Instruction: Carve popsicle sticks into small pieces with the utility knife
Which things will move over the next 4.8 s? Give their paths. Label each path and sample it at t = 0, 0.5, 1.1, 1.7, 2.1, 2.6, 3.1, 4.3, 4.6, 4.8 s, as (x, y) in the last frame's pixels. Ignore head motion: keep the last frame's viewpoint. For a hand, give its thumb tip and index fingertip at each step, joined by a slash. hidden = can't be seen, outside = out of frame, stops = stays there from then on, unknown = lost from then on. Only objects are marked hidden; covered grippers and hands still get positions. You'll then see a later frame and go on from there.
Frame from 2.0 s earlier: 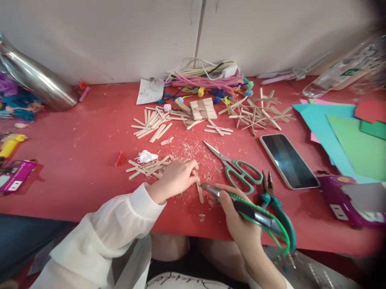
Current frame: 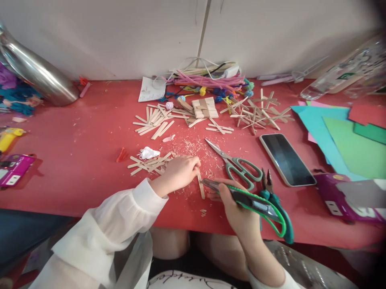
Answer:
green and black utility knife: (246, 201) (246, 204) (232, 219) (245, 192) (244, 208) (235, 212) (239, 219) (250, 191) (252, 197) (251, 207)
right hand: (221, 183)/(217, 183) (221, 187)/(218, 182) (213, 199)/(208, 189) (220, 178)/(215, 178) (219, 188)/(215, 184) (213, 191)/(208, 186) (219, 196)/(213, 190) (226, 176)/(221, 176) (226, 180)/(221, 179) (222, 186)/(219, 182)

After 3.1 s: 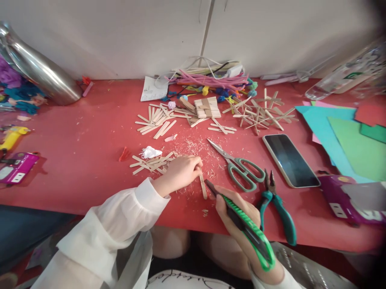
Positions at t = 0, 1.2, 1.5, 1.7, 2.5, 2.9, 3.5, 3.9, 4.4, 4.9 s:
green and black utility knife: (241, 220) (252, 192) (254, 198) (253, 208) (241, 209) (255, 194) (261, 198) (261, 208) (259, 208) (262, 199)
wooden popsicle stick: (203, 184) (203, 184) (201, 184) (201, 184) (202, 185) (202, 185) (207, 183) (211, 172) (211, 172) (216, 166)
left hand: (200, 171)/(200, 172) (201, 172)/(200, 171) (200, 172)/(200, 170) (200, 171)/(200, 170) (200, 171)/(200, 171) (201, 172)/(200, 171) (201, 179)/(196, 178) (203, 174)/(204, 177) (204, 174)/(204, 177) (213, 172)/(210, 175)
right hand: (221, 197)/(215, 191) (228, 177)/(223, 176) (228, 181)/(223, 180) (224, 187)/(221, 183) (215, 188)/(212, 185) (230, 177)/(225, 175) (238, 180)/(232, 176) (233, 185)/(230, 179) (231, 186)/(228, 179) (240, 178)/(234, 173)

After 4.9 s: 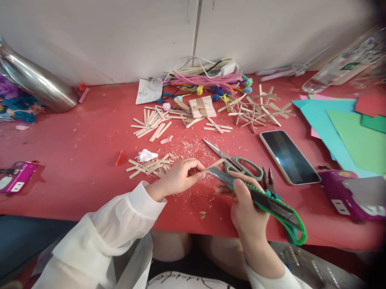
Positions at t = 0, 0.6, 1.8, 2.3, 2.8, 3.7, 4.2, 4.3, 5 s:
green and black utility knife: (258, 199) (262, 201) (253, 210) (257, 201) (255, 205) (254, 175) (248, 182) (247, 182) (252, 182)
left hand: (208, 173)/(205, 176) (206, 171)/(204, 172) (209, 173)/(206, 174) (211, 175)/(205, 175) (209, 175)/(203, 175) (210, 182)/(206, 176) (206, 176)/(205, 178) (205, 174)/(205, 177) (204, 173)/(200, 177)
right hand: (236, 179)/(230, 173) (239, 179)/(235, 173) (226, 187)/(229, 177) (237, 181)/(230, 173) (229, 186)/(228, 177) (222, 164)/(224, 155) (218, 168)/(221, 158) stops

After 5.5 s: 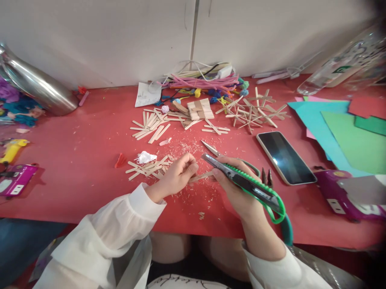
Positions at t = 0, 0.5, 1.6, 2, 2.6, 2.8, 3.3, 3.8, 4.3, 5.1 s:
green and black utility knife: (246, 183) (251, 182) (233, 205) (235, 205) (232, 206) (234, 201) (226, 203) (219, 202) stops
wooden popsicle stick: (203, 177) (208, 173) (192, 172) (189, 175) (191, 172) (193, 165) (193, 170) (194, 174) stops
left hand: (200, 164)/(194, 172) (207, 176)/(202, 180) (195, 160)/(186, 165) (193, 160)/(189, 165) (195, 156)/(191, 163) (199, 148)/(195, 156) (198, 153)/(195, 161) (200, 155)/(196, 164) (200, 156)/(196, 165) (200, 158)/(197, 167)
right hand: (215, 171)/(217, 161) (219, 169)/(223, 159) (219, 196)/(218, 181) (221, 204)/(222, 184) (216, 212)/(224, 191) (221, 223)/(232, 188) (222, 210)/(221, 191) (221, 207)/(216, 190) (217, 209)/(214, 191) (226, 212)/(214, 192)

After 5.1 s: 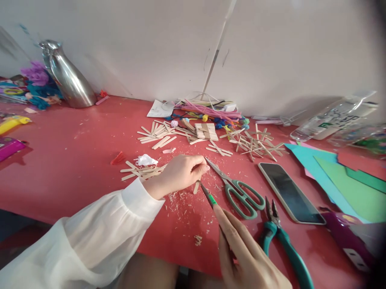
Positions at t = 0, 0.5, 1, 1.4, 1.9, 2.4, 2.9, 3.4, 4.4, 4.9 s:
green and black utility knife: (222, 221) (225, 224) (225, 224) (227, 227) (227, 227) (224, 229) (227, 232) (229, 233) (222, 222) (236, 227)
right hand: (232, 235)/(217, 209) (231, 235)/(224, 213) (227, 235)/(220, 210) (224, 233)/(226, 211) (224, 238)/(222, 213) (225, 240)/(221, 214) (226, 241)/(225, 218) (227, 242)/(228, 217) (238, 251)/(223, 211) (237, 237)/(231, 210)

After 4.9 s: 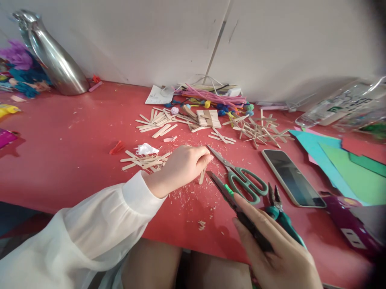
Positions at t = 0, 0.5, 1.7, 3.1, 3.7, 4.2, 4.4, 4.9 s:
green and black utility knife: (240, 213) (234, 212) (228, 216) (238, 207) (229, 204) (241, 207) (237, 207) (234, 208)
wooden popsicle stick: (203, 174) (202, 176) (202, 177) (214, 161) (206, 164) (204, 159) (205, 160) (206, 162)
left hand: (212, 156)/(207, 169) (211, 156)/(206, 166) (212, 158)/(208, 167) (208, 172)/(212, 176) (193, 173)/(190, 179) (203, 171)/(202, 171) (204, 173)/(205, 173) (202, 174)/(206, 175)
right hand: (240, 222)/(235, 197) (234, 222)/(230, 196) (226, 223)/(224, 200) (235, 213)/(235, 194) (229, 211)/(224, 194) (240, 213)/(239, 193) (236, 213)/(233, 194) (233, 216)/(230, 195)

